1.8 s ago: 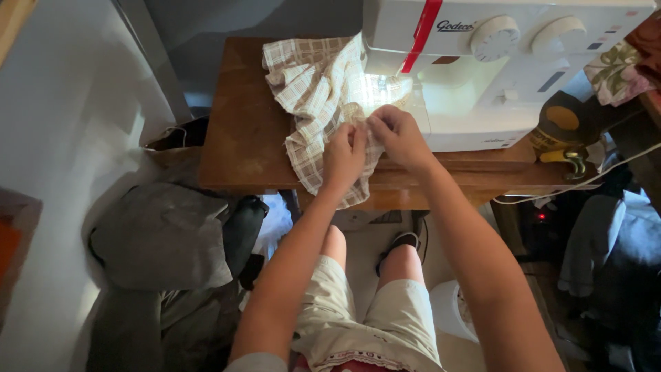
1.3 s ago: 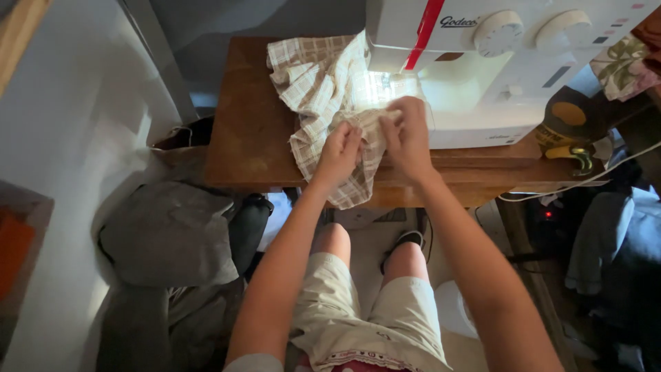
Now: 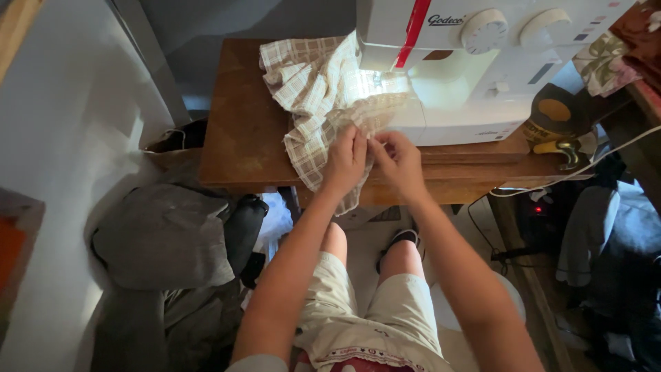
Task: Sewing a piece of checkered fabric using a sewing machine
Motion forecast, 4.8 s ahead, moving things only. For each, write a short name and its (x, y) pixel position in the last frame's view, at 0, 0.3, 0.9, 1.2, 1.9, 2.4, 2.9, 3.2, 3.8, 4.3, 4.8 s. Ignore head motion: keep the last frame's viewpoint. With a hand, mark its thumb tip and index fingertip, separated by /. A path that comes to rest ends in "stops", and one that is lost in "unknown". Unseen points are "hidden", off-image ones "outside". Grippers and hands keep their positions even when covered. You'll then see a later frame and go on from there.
left hand: (363, 131)/(359, 144) (366, 137)/(364, 152) (372, 138)/(368, 153) (368, 141)/(364, 151) (370, 141)/(362, 155) (365, 140)/(363, 155) (361, 136)/(363, 153) (366, 140)/(362, 153) (363, 146)/(360, 157) (371, 148)/(364, 165) (373, 151)/(367, 168)
right hand: (368, 141)/(372, 140) (364, 138)/(364, 138) (373, 129)/(373, 137) (375, 129)/(377, 137) (363, 138)/(365, 136) (370, 132)/(370, 137) (377, 139)/(375, 147) (373, 145)/(374, 146) (377, 130)/(374, 145) (380, 133)/(379, 146) (391, 134)/(385, 146)

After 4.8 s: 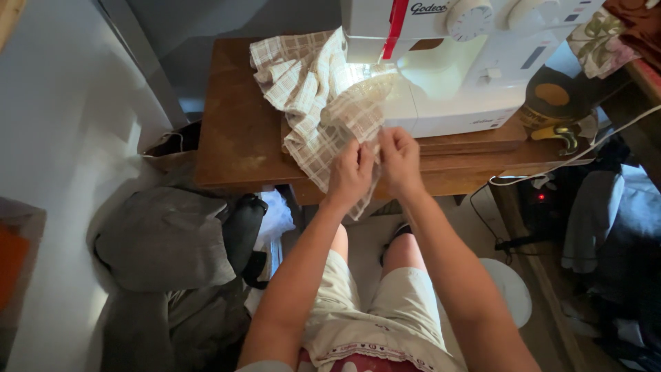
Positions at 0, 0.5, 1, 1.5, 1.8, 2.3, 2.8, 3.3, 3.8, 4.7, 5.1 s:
left hand: (365, 145)/(361, 162) (367, 146)/(362, 161) (368, 145)/(358, 156) (362, 145)/(360, 161) (363, 146)/(360, 161) (367, 163)/(354, 162) (352, 154)/(347, 161) (365, 161)/(351, 171) (359, 161)/(352, 174) (366, 169)/(355, 182) (369, 172)/(366, 187)
right hand: (383, 126)/(378, 140) (378, 133)/(375, 141) (375, 145)/(371, 151) (376, 141)/(374, 152) (365, 153)/(367, 155) (368, 157)/(366, 156) (373, 146)/(373, 151) (357, 160)/(358, 161) (363, 162)/(361, 159) (365, 171)/(363, 172) (381, 166)/(375, 169)

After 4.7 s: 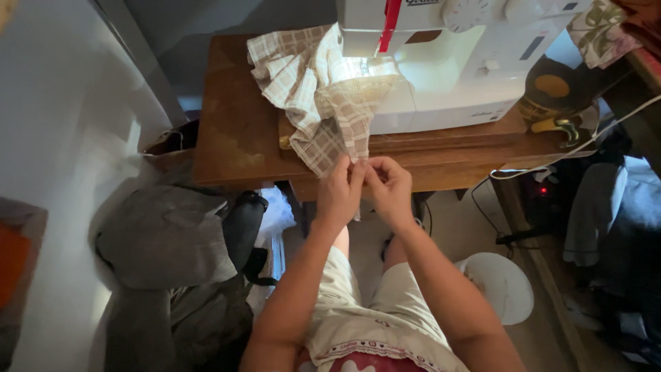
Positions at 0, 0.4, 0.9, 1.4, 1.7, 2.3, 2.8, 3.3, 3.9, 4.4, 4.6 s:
beige and white checkered fabric: (320, 94) (322, 97) (326, 99) (326, 96) (331, 98) (335, 101) (340, 100) (339, 101) (336, 103) stops
left hand: (364, 161)/(353, 175) (367, 165)/(364, 179) (387, 187)/(386, 184) (370, 186)/(372, 190) (363, 191)/(370, 188) (411, 206)/(405, 188) (395, 168)/(394, 172) (393, 164)/(395, 168) (393, 162)/(386, 164) (388, 168)/(386, 172) (375, 164)/(378, 176)
right hand: (363, 164)/(361, 164) (379, 159)/(373, 161) (374, 171)/(396, 145) (412, 151)/(410, 137) (409, 152)/(429, 144) (421, 161)/(432, 157) (419, 163)/(435, 163) (420, 167)/(418, 165) (414, 168)/(410, 169) (396, 162)/(402, 156) (399, 162)/(403, 159)

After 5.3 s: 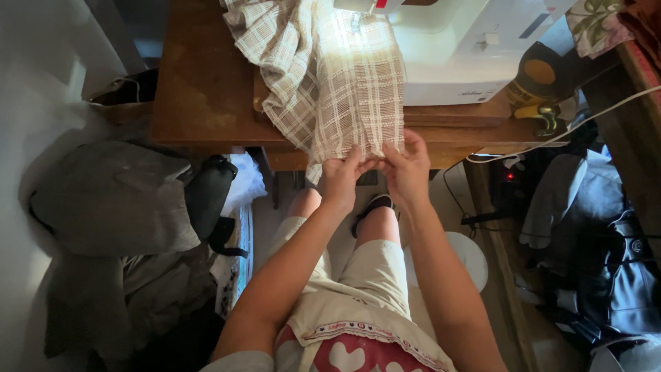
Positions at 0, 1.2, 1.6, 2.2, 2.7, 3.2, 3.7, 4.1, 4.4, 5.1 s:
beige and white checkered fabric: (318, 71) (319, 72) (317, 71) (315, 68) (312, 62) (309, 61) (300, 64) stops
left hand: (361, 144)/(367, 154) (371, 143)/(375, 150) (382, 142)/(378, 154) (362, 150)/(360, 155) (361, 150)/(354, 170) (361, 153)/(354, 170) (361, 148)/(355, 170) (364, 152)/(358, 172) (361, 155)/(356, 173) (363, 135)/(359, 145)
right hand: (385, 141)/(400, 131) (380, 158)/(383, 151) (376, 162)/(379, 154) (374, 131)/(382, 119) (374, 90)/(380, 95) (352, 111)/(364, 113) (367, 93)/(368, 94) (355, 94)/(356, 94) (348, 104)/(350, 104) (345, 173)/(348, 123)

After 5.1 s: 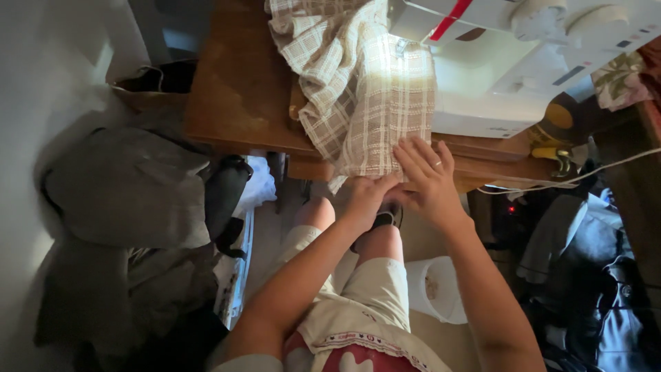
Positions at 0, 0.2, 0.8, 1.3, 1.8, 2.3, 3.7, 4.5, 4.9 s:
beige and white checkered fabric: (356, 84) (360, 81) (371, 74) (371, 71) (364, 67) (366, 65) (364, 59) (362, 57) (361, 54)
left hand: (410, 162)/(402, 170) (405, 166)/(403, 165) (400, 144)/(405, 141) (396, 143)/(404, 139) (392, 134)/(397, 132) (396, 126)/(400, 125) (385, 103)/(401, 111) (380, 100)/(396, 107) (382, 107)/(399, 102)
right hand: (384, 196)/(397, 149) (402, 171)/(395, 150) (409, 165)/(405, 149) (404, 170)/(408, 139) (416, 102)/(416, 75) (413, 99)/(417, 72) (414, 85)/(417, 57) (416, 93)/(419, 72) (420, 91)/(418, 65)

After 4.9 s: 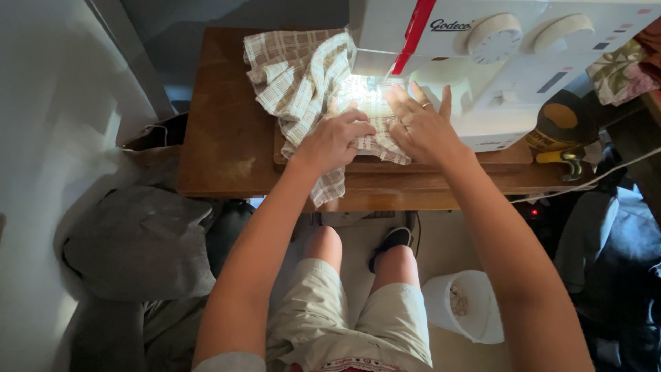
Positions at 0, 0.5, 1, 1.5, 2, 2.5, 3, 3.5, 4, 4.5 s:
beige and white checkered fabric: (326, 97) (325, 94) (322, 91) (320, 89) (317, 85) (317, 83) stops
left hand: (356, 144)/(371, 137) (381, 159)/(373, 130) (366, 123)/(362, 121) (369, 120)/(361, 114) (369, 121)/(355, 93) (370, 117)/(347, 78) (363, 132)/(365, 119) (364, 128)/(361, 124) (364, 124)/(368, 110) (365, 122)/(364, 124)
right hand: (390, 124)/(386, 98) (386, 124)/(385, 104) (382, 124)/(382, 100) (377, 122)/(379, 99) (378, 119)/(378, 93) (363, 140)/(377, 100) (377, 117)/(372, 110) (370, 123)/(374, 116) stops

